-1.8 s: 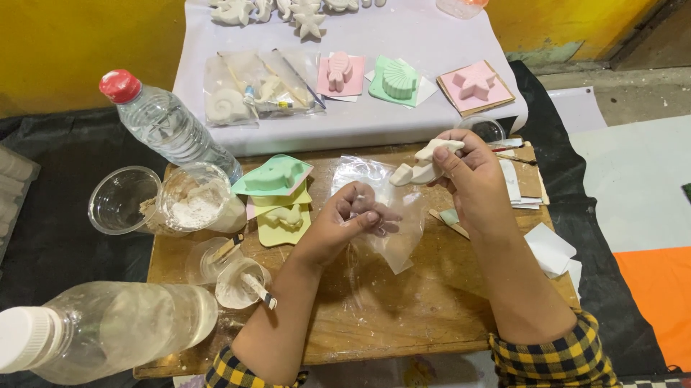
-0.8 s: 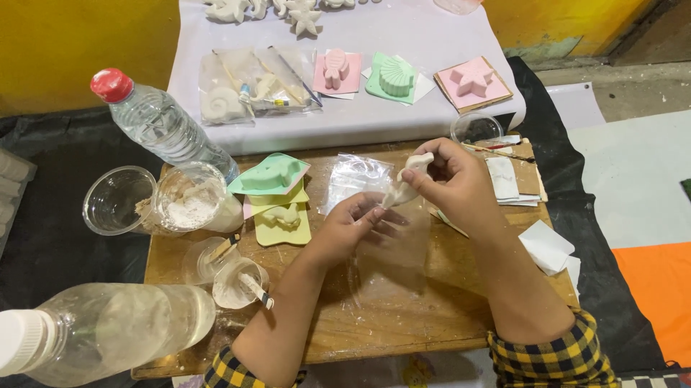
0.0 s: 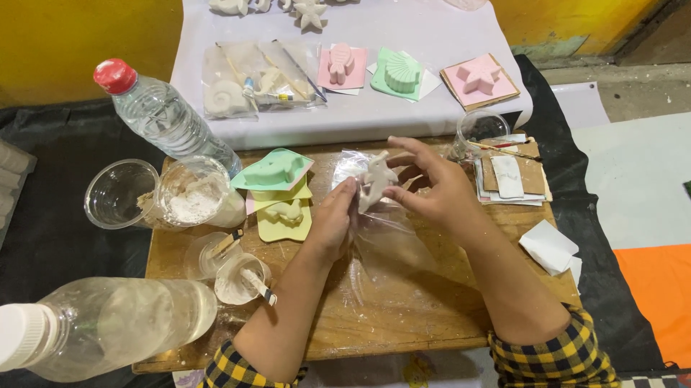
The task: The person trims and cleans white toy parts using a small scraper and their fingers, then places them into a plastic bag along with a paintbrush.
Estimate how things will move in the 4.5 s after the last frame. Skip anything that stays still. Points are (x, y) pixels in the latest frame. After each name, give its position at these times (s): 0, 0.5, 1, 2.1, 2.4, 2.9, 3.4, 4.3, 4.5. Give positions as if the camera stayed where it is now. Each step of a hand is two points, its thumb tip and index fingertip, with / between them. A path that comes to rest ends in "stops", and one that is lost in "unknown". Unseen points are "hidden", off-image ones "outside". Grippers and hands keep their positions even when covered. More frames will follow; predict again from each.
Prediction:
white plaster toy figures: (375, 181) (364, 184) (371, 190) (383, 200) (366, 187) (375, 198) (367, 195) (372, 201) (377, 206)
left hand: (348, 179)/(368, 178) (337, 176)/(359, 162) (349, 178)/(369, 168) (366, 183)/(387, 178) (344, 172)/(366, 166) (355, 184)/(377, 173) (340, 176)/(369, 163) (350, 175)/(382, 157) (353, 180)/(381, 171)
right hand: (383, 195)/(390, 137) (385, 184)/(392, 168) (385, 185)/(392, 182) (415, 152)/(417, 176) (383, 189)/(380, 162) (376, 191)/(385, 193) (380, 188)/(383, 175) (392, 186)/(390, 193) (408, 174)/(410, 181)

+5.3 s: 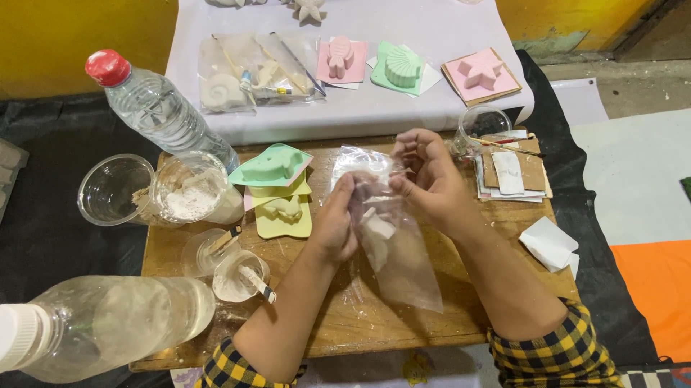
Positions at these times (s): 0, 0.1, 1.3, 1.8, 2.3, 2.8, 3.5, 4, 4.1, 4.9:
white plaster toy figures: (375, 224) (369, 219) (373, 181) (379, 189) (373, 178) (385, 194) (396, 209) stops
clear plastic bag: (393, 239) (382, 230) (353, 158) (375, 180) (365, 163) (414, 178) (424, 195) (415, 199) (420, 197) (427, 194)
red paintbrush: (499, 141) (499, 141) (499, 141) (499, 141) (501, 145) (574, 146) (467, 193) (433, 203) (422, 205) (413, 210)
left hand: (345, 171)/(371, 175) (330, 167)/(360, 168) (377, 186)/(376, 162) (381, 196)/(384, 174) (389, 194)/(362, 162) (402, 221)/(394, 186) (410, 232)/(404, 213) (410, 218)/(414, 200) (407, 216)/(414, 199) (417, 227)/(412, 194)
right hand: (387, 178)/(400, 136) (382, 199)/(386, 143) (402, 174)/(409, 152) (409, 172)/(412, 180) (523, 150)/(521, 144) outside (532, 144)/(538, 137) (448, 160)/(457, 144) (458, 160)/(447, 154) (452, 155)/(452, 160)

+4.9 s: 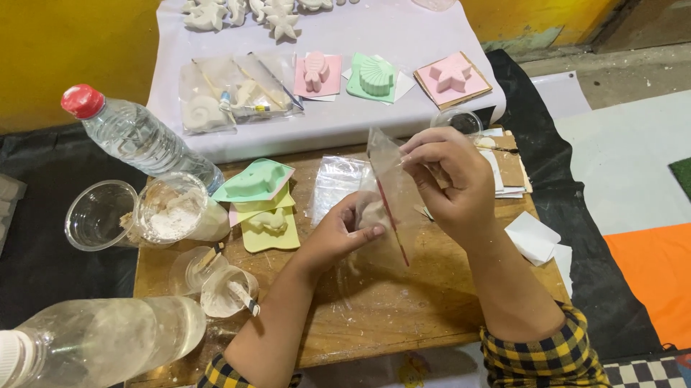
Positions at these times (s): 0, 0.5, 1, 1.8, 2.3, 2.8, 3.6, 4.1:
white plaster toy figures: (371, 213) (325, 184) (332, 189) (335, 191) (337, 190) (339, 191) (340, 193) (346, 194)
clear plastic bag: (391, 199) (316, 162) (334, 162) (339, 163) (335, 163) (335, 164) (335, 166) (342, 169)
red paintbrush: (390, 216) (322, 166) (342, 173) (345, 175) (345, 176) (347, 179) (348, 180) (352, 181)
clear plastic cup of paint tubes: (458, 123) (458, 123) (458, 123) (458, 123) (458, 123) (458, 123) (458, 123) (420, 163)
left hand: (387, 231)/(383, 200) (332, 188)/(315, 174) (352, 195)/(337, 175) (356, 197)/(336, 174) (344, 191)/(332, 174) (339, 191)/(335, 176) (342, 191)/(335, 175) (347, 194)/(340, 177)
right hand: (406, 160)/(405, 165) (509, 116)/(503, 112) (473, 123)/(456, 131) (453, 140)/(438, 134) (451, 137)/(445, 133) (449, 125)/(444, 117) (449, 142)/(447, 137) (445, 167)/(441, 152)

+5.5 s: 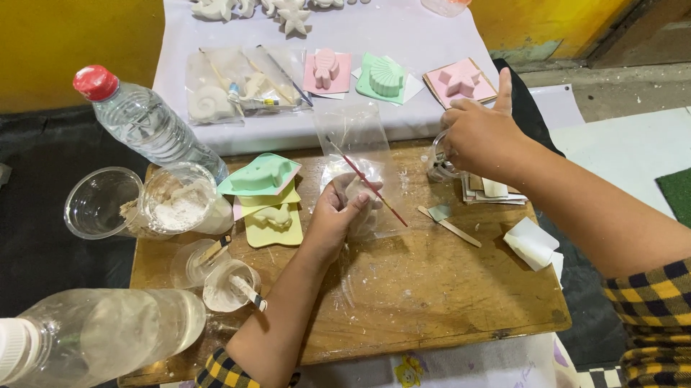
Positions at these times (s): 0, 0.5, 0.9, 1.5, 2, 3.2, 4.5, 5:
white plaster toy figures: (361, 193) (361, 192) (360, 192) (363, 193) (361, 191) (382, 208) (375, 208) (374, 207)
clear plastic bag: (357, 167) (360, 167) (360, 168) (362, 167) (362, 166) (407, 188) (394, 188) (392, 184)
red paintbrush: (367, 182) (369, 182) (368, 181) (371, 182) (370, 181) (396, 200) (391, 198) (388, 197)
small red paint tube: hidden hidden (519, 122) (446, 267) (446, 267) (448, 130) (421, 170) (405, 179)
clear plastic cup of paint tubes: (443, 160) (440, 152) (440, 152) (449, 153) (462, 139) stops
left hand: (367, 197)/(359, 178) (367, 195)/(361, 176) (367, 196)/(358, 175) (365, 193)/(358, 177) (366, 194)/(357, 177) (397, 224)/(397, 194) (385, 222)/(385, 191) (385, 222)/(383, 189)
right hand: (454, 156)/(454, 152) (463, 142)/(464, 144) (512, 100)/(517, 93) (464, 171)/(460, 165) (471, 142)/(471, 138) (454, 131)/(452, 116) (430, 161)/(426, 154) (437, 141)/(424, 157)

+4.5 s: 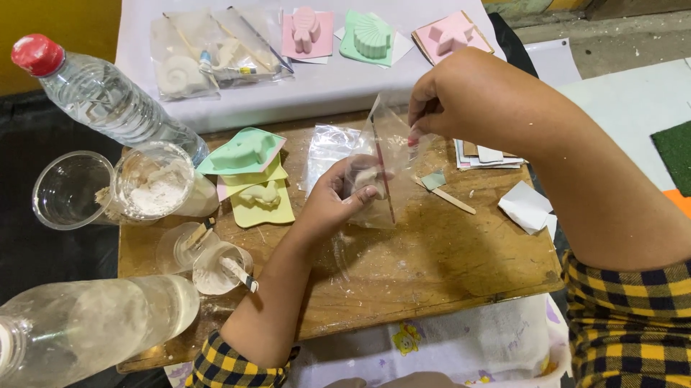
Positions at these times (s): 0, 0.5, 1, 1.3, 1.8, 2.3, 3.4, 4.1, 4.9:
white plaster toy figures: (367, 181) (366, 180) (357, 172) (348, 165) (351, 164) (353, 170) (365, 183) (358, 199) (356, 203)
clear plastic bag: (387, 160) (385, 155) (365, 142) (340, 131) (338, 135) (337, 134) (349, 141) (357, 172) (352, 176)
red paintbrush: (383, 170) (381, 169) (372, 163) (350, 144) (348, 146) (344, 143) (362, 162) (366, 187) (359, 193)
small red paint tube: (415, 138) (398, 149) (389, 199) (381, 183) (382, 179) (379, 181) (391, 195) (384, 208) (381, 212)
left hand: (378, 196)/(377, 163) (378, 195)/(375, 161) (365, 174)/(363, 148) (340, 160)/(336, 138) (340, 160)/(335, 136) (341, 158)/(335, 135) (352, 169)/(353, 144) (322, 154)/(334, 165) (309, 152)/(297, 123)
right hand: (425, 127)/(420, 121) (432, 105)/(418, 123) (396, 86)/(389, 39) (382, 169)/(389, 158) (373, 155)/(382, 168) (384, 168)/(384, 168) (382, 157)/(382, 163) (380, 158)/(382, 161) (367, 176)/(363, 148)

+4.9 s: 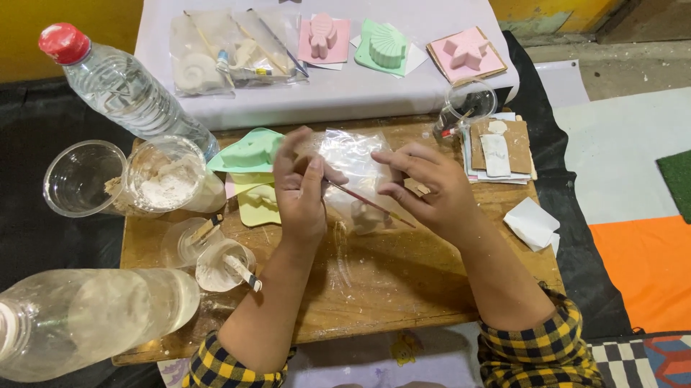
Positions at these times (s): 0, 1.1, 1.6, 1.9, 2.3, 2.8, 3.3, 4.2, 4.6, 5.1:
white plaster toy figures: (362, 210) (371, 196) (359, 207) (354, 205) (328, 146) (258, 38) (264, 35) stops
clear plastic bag: (358, 183) (373, 186) (367, 192) (361, 188) (329, 133) (264, 30) (272, 34) (276, 41) stops
red paintbrush: (365, 200) (382, 184) (362, 187) (364, 184) (335, 117) (269, 16) (286, 33) (292, 37) stops
small red paint tube: (387, 220) (394, 209) (377, 217) (375, 213) (354, 156) (278, 49) hidden hidden hidden hidden
left hand: (317, 158)/(306, 129) (339, 161)/(348, 163) (326, 153)/(343, 158) (323, 148)/(338, 161) (287, 148)/(304, 146) (310, 151)/(330, 151) (312, 150)/(332, 149) (306, 144)/(328, 175) (395, 238)/(380, 238) (314, 343)/(279, 355)
right hand: (374, 184)/(371, 156) (394, 151)/(392, 158) (365, 197)/(367, 166) (372, 162)/(369, 167) (327, 81)/(331, 91) outside (280, 1)/(289, 8) (299, 52)/(281, 27) (369, 221)/(363, 203) (275, 303)/(279, 226)

